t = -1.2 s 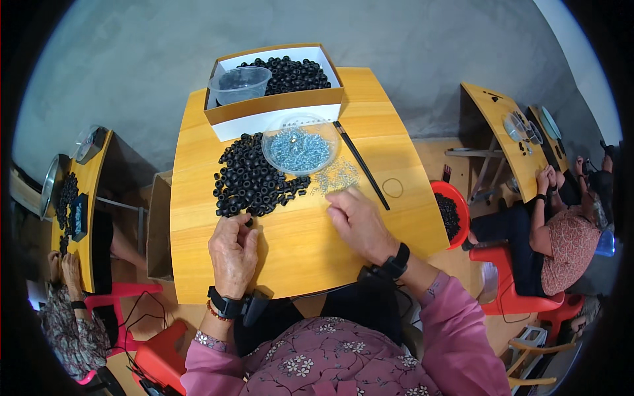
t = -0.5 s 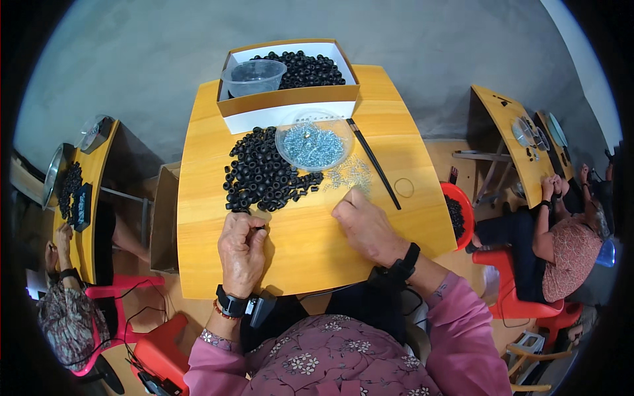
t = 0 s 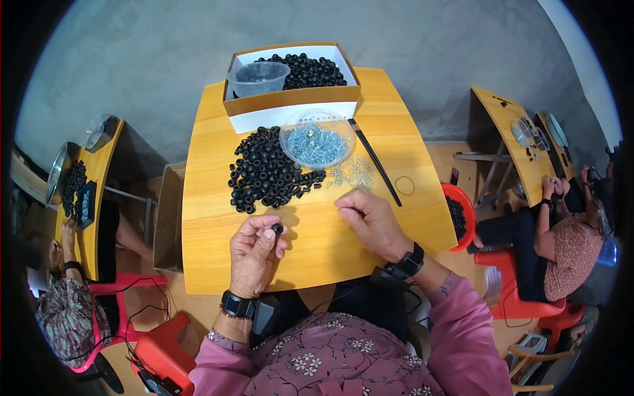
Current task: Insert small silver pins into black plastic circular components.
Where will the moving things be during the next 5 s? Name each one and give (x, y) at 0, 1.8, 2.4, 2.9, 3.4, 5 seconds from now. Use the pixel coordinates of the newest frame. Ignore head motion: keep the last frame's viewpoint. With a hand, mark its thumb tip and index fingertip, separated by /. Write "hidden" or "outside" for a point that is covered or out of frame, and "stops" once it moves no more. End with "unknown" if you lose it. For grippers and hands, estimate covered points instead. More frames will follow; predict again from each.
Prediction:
black plastic ring: (277, 229) (295, 238) (292, 234) (291, 231) (292, 233) (296, 237)
small black plastic plug: hidden hidden hidden (313, 209) (309, 215) (298, 229)
left hand: (273, 231)/(275, 220) (298, 242)/(288, 231) (293, 236)/(286, 227) (292, 234)/(287, 226) (293, 237)/(289, 228) (296, 241)/(290, 232)
right hand: (343, 212)/(341, 204) (307, 240)/(295, 234) (306, 206)/(299, 197) (325, 207)/(317, 201) (316, 216)/(315, 212) (302, 230)/(300, 226)

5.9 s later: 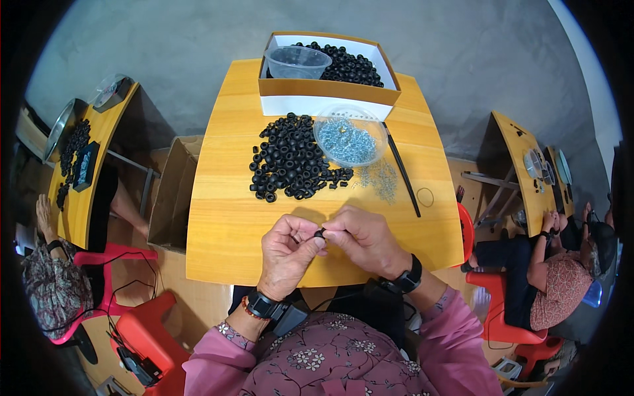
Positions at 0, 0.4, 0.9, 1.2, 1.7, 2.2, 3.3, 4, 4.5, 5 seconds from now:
left hand: (319, 238)/(313, 228) (321, 239)/(317, 229) (322, 241)/(317, 231) (322, 241)/(317, 231) (323, 241)/(316, 231) (314, 237)/(313, 229) (319, 236)/(319, 235) (324, 240)/(322, 244) (322, 237)/(324, 232) (325, 239)/(326, 235)
right hand: (330, 234)/(330, 230) (334, 235)/(329, 227) (332, 236)/(332, 232) (332, 237)/(334, 232) (332, 237)/(339, 235) (326, 250)/(333, 240) (327, 248)/(341, 238) (327, 256)/(336, 241) (336, 245)/(341, 234) (337, 238)/(342, 232)

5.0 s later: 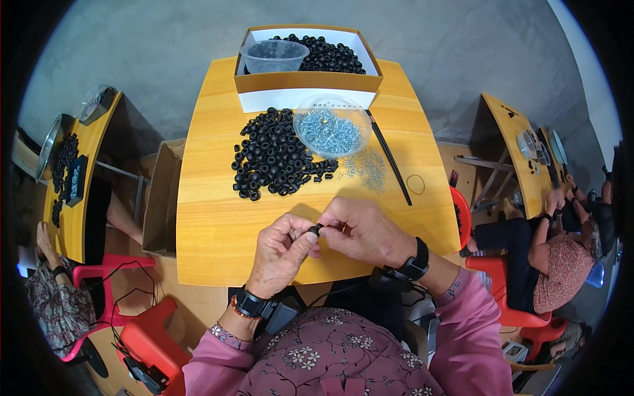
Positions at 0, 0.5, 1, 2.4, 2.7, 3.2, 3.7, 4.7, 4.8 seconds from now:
black plastic ring: (313, 231) (313, 232) (310, 233) (307, 232) (303, 224) (186, 214) (158, 207) hidden hidden
left hand: (312, 235)/(314, 230) (312, 236)/(314, 232) (307, 233)/(311, 232) (300, 229)/(307, 232) (296, 222)/(303, 224) (180, 221)/(179, 214) (145, 217)/(140, 213) (247, 210)/(247, 201) (245, 210)/(243, 203)
right hand: (324, 232)/(329, 226) (325, 232)/(329, 228) (313, 248)/(326, 233) (306, 244)/(320, 232) (305, 242)/(314, 223) (331, 231)/(332, 219) (323, 195)/(322, 188) (347, 235)/(343, 223) (349, 230)/(345, 220)

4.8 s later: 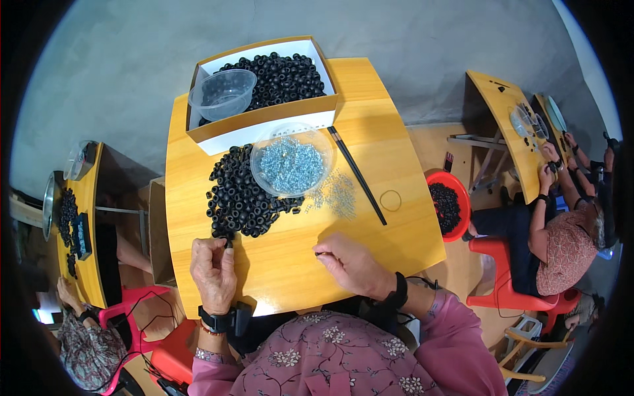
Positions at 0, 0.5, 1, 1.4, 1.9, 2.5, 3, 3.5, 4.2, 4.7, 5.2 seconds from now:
black plastic ring: (228, 244) (223, 255) (261, 263) (266, 261) stops
small black plastic plug: (318, 254) (308, 251) (299, 243) (293, 237) (293, 237) (293, 237) (293, 237) (293, 237) (293, 237) (289, 246) (277, 250)
left hand: (227, 252)/(223, 247) (225, 257)/(217, 254) (257, 262)/(261, 258) (271, 265)/(266, 255) (271, 265)/(265, 259) (272, 265)/(268, 255) (268, 265)/(266, 258) stops
right hand: (323, 258)/(318, 249) (314, 253)/(313, 247) (301, 250)/(297, 240) (319, 221)/(313, 210) (329, 236)/(319, 231) (323, 231)/(316, 223) (275, 257)/(267, 251) (280, 264)/(264, 254) (306, 238)/(300, 226) (294, 248)/(288, 241) (282, 252)/(276, 244)

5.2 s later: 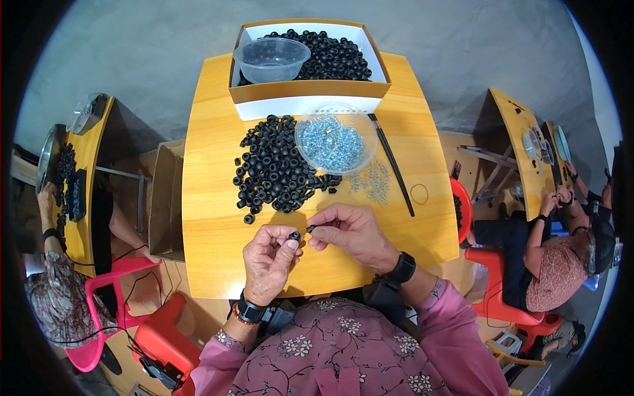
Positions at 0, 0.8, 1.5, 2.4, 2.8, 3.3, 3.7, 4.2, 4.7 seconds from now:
small black plastic plug: (311, 229) (300, 233) (299, 233) (295, 235) hidden hidden hidden hidden hidden
right hand: (316, 230)/(309, 222) (309, 233)/(305, 227) (310, 234)/(303, 228) (306, 235)/(300, 228) (303, 243)/(291, 226) (297, 248)/(293, 225) (301, 247)/(294, 225) (317, 245)/(309, 236) (321, 247)/(310, 239)

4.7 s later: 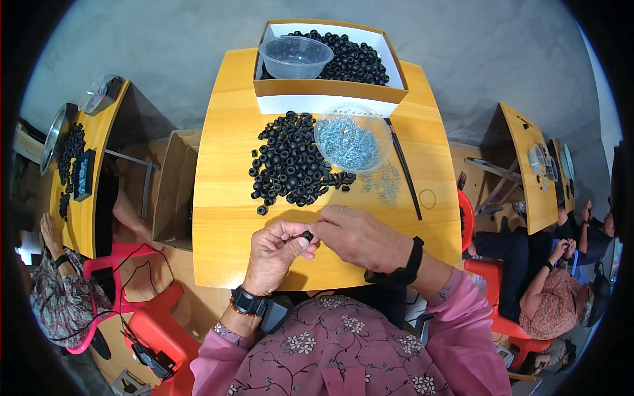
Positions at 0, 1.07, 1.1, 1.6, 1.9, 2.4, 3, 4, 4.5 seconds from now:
left hand: (304, 240)/(308, 228) (302, 235)/(302, 231) (302, 236)/(303, 232) (305, 235)/(306, 231) (301, 235)/(304, 229) (301, 228)/(302, 226) (304, 231)/(311, 232) (297, 228)/(301, 228) (163, 211)/(145, 206)
right hand: (331, 242)/(321, 233) (327, 243)/(323, 236) (327, 243)/(323, 236) (330, 244)/(320, 234) (325, 245)/(308, 226) (305, 247)/(308, 220) (309, 246)/(321, 229) (314, 244)/(319, 224) (327, 244)/(328, 230)

